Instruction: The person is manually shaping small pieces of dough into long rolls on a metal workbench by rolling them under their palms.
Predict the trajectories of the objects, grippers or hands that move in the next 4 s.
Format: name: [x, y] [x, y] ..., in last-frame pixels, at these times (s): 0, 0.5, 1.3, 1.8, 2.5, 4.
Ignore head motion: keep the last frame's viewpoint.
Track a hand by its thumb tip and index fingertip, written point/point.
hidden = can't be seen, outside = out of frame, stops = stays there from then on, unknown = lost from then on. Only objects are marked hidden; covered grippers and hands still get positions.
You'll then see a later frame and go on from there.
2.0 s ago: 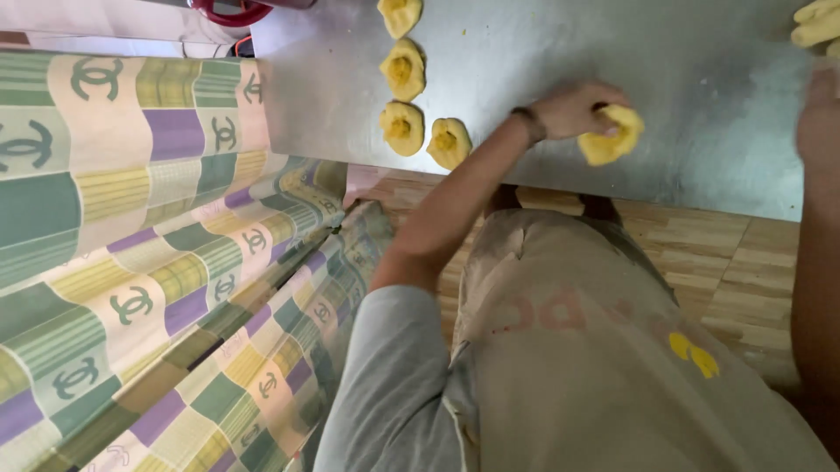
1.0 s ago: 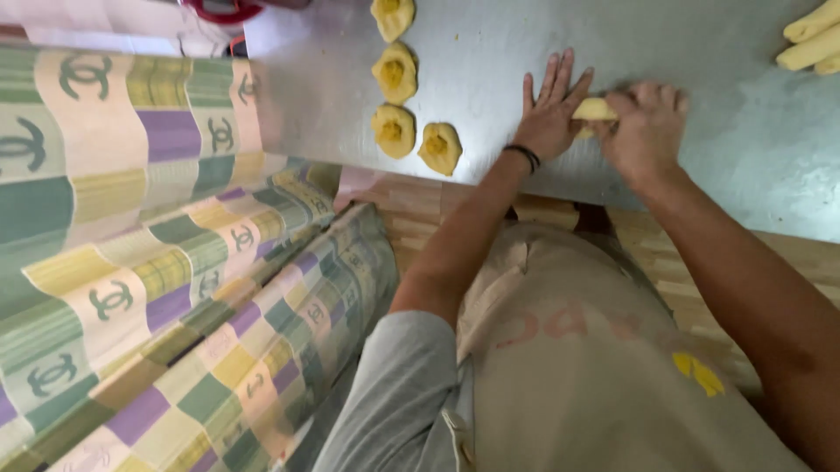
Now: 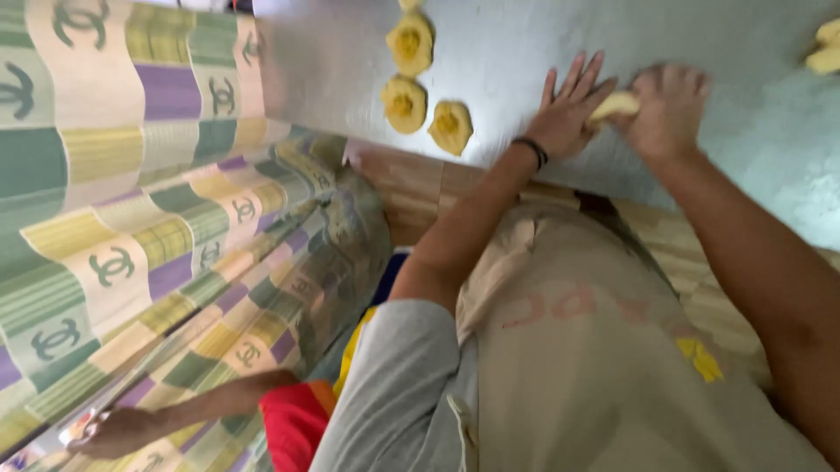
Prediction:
yellow filled dough piece: [616, 106] [605, 115] [602, 116] [598, 72] [825, 54] [825, 54]
yellow filled dough piece: [450, 127] [450, 127] [450, 127] [463, 116] [616, 132] [605, 112]
left hand: [589, 123]/[615, 80] [590, 115]/[616, 75] [579, 122]/[610, 85] [452, 117]/[458, 75] [615, 118]/[630, 103] [588, 115]/[605, 66]
right hand: [595, 113]/[637, 91] [605, 120]/[624, 97] [600, 132]/[623, 84] [613, 19]/outside [722, 89]/[748, 59] [610, 114]/[630, 83]

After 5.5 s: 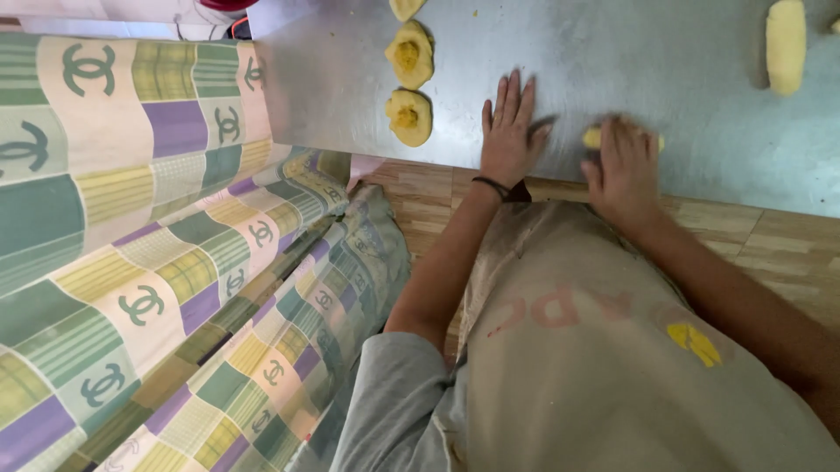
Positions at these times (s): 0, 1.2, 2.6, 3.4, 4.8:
yellow filled dough piece: [622, 138] [771, 38] stops
yellow filled dough piece: [409, 54] [409, 54] [409, 54] [409, 54] [439, 57]
left hand: [551, 124]/[532, 79] [608, 76]/[616, 76] [368, 104]/[368, 104] [368, 106]/[368, 105] [432, 57]/[423, 48]
right hand: [585, 160]/[604, 119] outside outside [462, 39]/[455, 38] unknown

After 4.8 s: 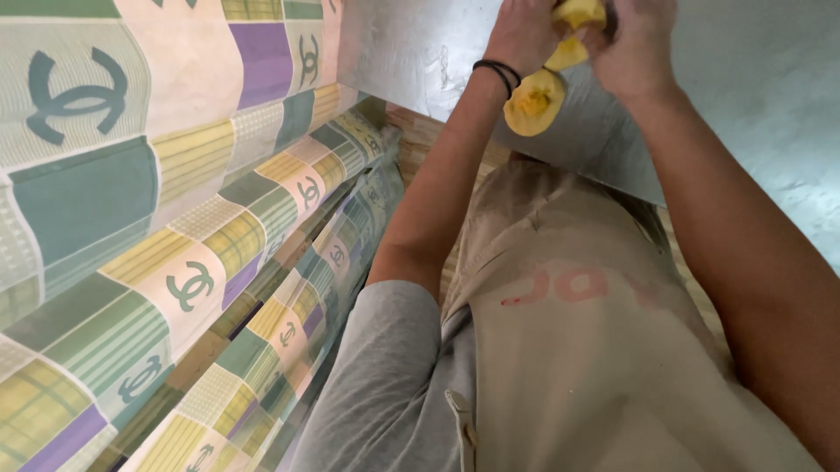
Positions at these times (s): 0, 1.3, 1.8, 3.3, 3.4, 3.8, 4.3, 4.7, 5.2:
yellow filled dough piece: [575, 29] [730, 68] [726, 87] [734, 90] [743, 101] [731, 115] [730, 119] [726, 95] [741, 96]
left hand: [564, 25]/[559, 12] [652, 72]/[657, 53] [717, 86]/[693, 82] [721, 89]/[731, 72] [730, 101]/[741, 87] [707, 115]/[747, 66] [708, 116]/[732, 69] [702, 115]/[726, 59] [689, 136]/[738, 92]

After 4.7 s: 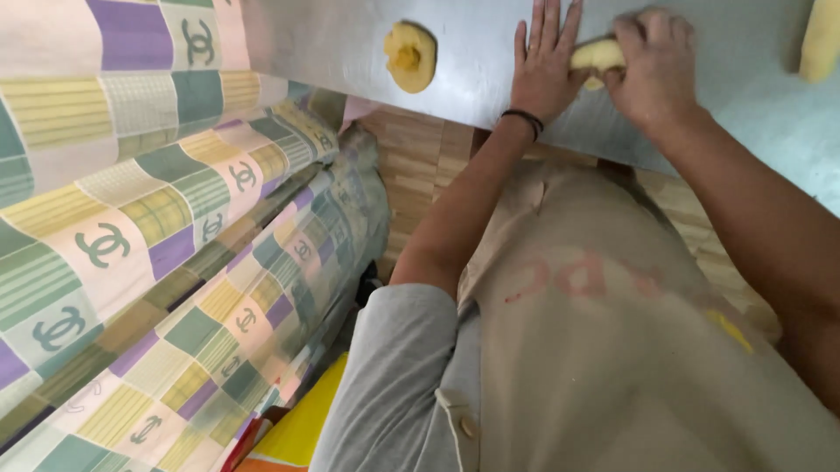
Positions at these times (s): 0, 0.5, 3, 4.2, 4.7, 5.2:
yellow filled dough piece: [411, 56] [411, 56] [602, 63] [613, 56] [605, 48] [607, 66]
yellow filled dough piece: [597, 58] [607, 56] [818, 32] [824, 41] stops
left hand: [588, 82]/[588, 25] [577, 101]/[604, 52] [606, 42]/[614, 39] [584, 80]/[615, 14] [592, 60]/outside [583, 87]/[608, 37]
right hand: [601, 86]/[613, 53] [591, 87]/[623, 55] [797, 44]/[829, 21] [612, 72]/[638, 40] [605, 64]/[634, 12] [599, 77]/[633, 46]

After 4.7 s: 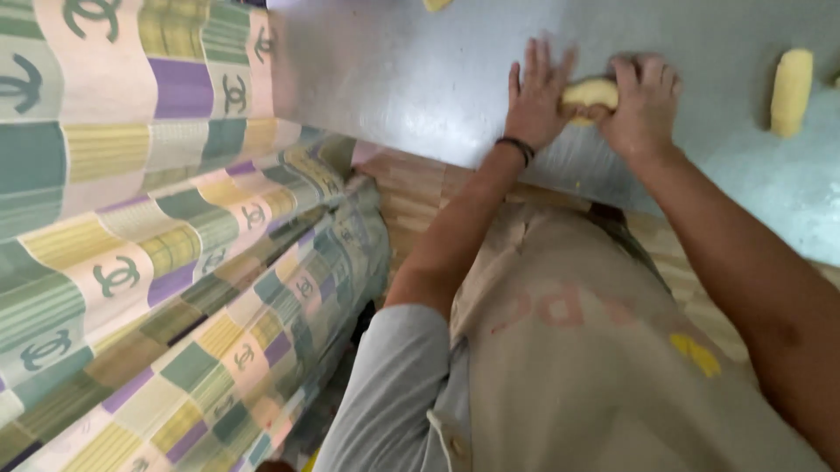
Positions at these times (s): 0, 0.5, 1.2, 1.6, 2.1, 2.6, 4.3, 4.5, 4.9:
yellow filled dough piece: [589, 97] [593, 113] [589, 117] [585, 114] [570, 120] [585, 103] [776, 78] stops
yellow filled dough piece: hidden hidden hidden hidden hidden hidden hidden outside [615, 63]
left hand: [578, 107]/[572, 50] [571, 130]/[592, 88] [580, 130]/[591, 96] [570, 115]/[591, 74] [562, 133]/[565, 72] [441, 158]/[434, 120] unknown
right hand: [590, 111]/[613, 67] [586, 122]/[614, 96] [586, 130]/[612, 97] [581, 130]/[596, 106] [553, 142]/[581, 110] [542, 80]/[573, 33] [673, 270]/[689, 261] [657, 277]/[668, 254] [739, 150]/[757, 126]

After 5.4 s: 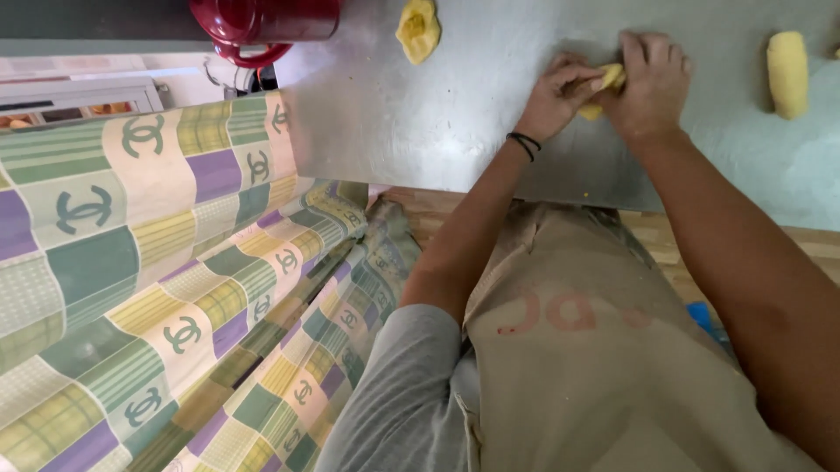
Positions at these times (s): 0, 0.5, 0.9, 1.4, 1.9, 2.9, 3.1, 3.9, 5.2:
yellow filled dough piece: [419, 30] [419, 30] [419, 30] [419, 30] [419, 30] [419, 30] [419, 30] [550, 29] [595, 99]
yellow filled dough piece: [602, 87] [598, 89] [593, 77] [593, 106] [592, 107] [575, 145] [583, 70] [782, 81] [782, 81]
left hand: [599, 81]/[603, 72] [595, 92]/[593, 44] [583, 101]/[592, 49] [589, 105]/[592, 59] [582, 123]/[601, 83] [487, 160]/[481, 129] [428, 76]/[409, 43] [547, 23]/outside [577, 108]/[596, 66]
right hand: [599, 77]/[623, 37] [608, 94]/[622, 59] [584, 95]/[609, 84] [593, 101]/[619, 69] [581, 112]/[618, 97] [539, 170]/[557, 130] [543, 21]/outside unknown

